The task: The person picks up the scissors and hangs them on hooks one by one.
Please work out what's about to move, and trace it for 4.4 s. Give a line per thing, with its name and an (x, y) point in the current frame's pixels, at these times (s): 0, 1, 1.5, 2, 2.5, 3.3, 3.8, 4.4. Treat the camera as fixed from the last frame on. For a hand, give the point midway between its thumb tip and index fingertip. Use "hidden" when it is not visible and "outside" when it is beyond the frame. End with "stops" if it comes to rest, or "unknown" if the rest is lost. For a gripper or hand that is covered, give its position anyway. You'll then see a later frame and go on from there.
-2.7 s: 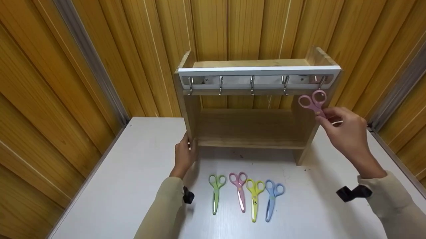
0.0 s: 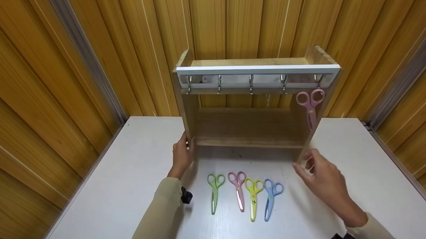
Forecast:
blue scissors: (271, 197) (272, 198) (281, 195) (285, 193) (286, 193) (287, 178) (290, 133) (288, 109)
right hand: (302, 165) (277, 211) (292, 208) (299, 204) (299, 203) (304, 187) (305, 144) (297, 123)

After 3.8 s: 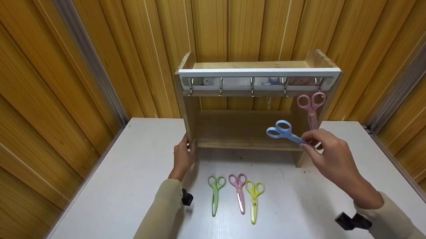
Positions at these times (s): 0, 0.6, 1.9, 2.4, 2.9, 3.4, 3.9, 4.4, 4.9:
blue scissors: (290, 135) (288, 112) (281, 113) stops
right hand: (306, 147) (297, 126) (287, 128) (286, 129) (286, 129) (284, 144) (264, 180) (255, 199) (264, 201)

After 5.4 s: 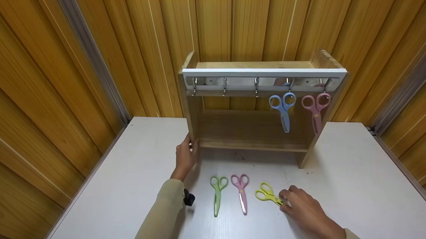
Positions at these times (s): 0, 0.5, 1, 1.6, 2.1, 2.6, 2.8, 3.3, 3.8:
yellow scissors: (274, 199) (277, 197) (277, 197) (276, 192) (271, 158) (261, 123) (257, 115) (255, 113) (254, 113)
right hand: (284, 207) (287, 206) (287, 205) (286, 201) (280, 166) (267, 133) (262, 126) (259, 123) (258, 125)

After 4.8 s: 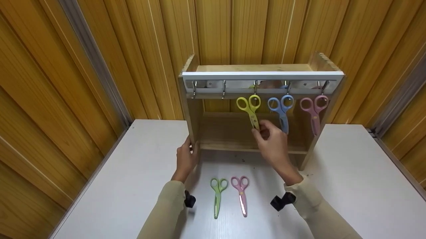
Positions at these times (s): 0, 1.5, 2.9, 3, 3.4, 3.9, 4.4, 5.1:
light pink scissors: (242, 193) (242, 193) (241, 193) (241, 193) (241, 193) (242, 195) (241, 196) (237, 176)
right hand: (258, 130) (247, 181) (257, 205) (258, 204) (258, 202) (260, 203) (260, 202) (259, 179)

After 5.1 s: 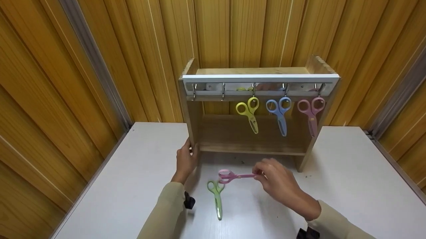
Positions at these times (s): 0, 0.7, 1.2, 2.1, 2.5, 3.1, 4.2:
light pink scissors: (236, 177) (224, 149) (223, 131) (223, 118) stops
right hand: (258, 180) (246, 155) (238, 143) (234, 135) (234, 136) (232, 133) (231, 132)

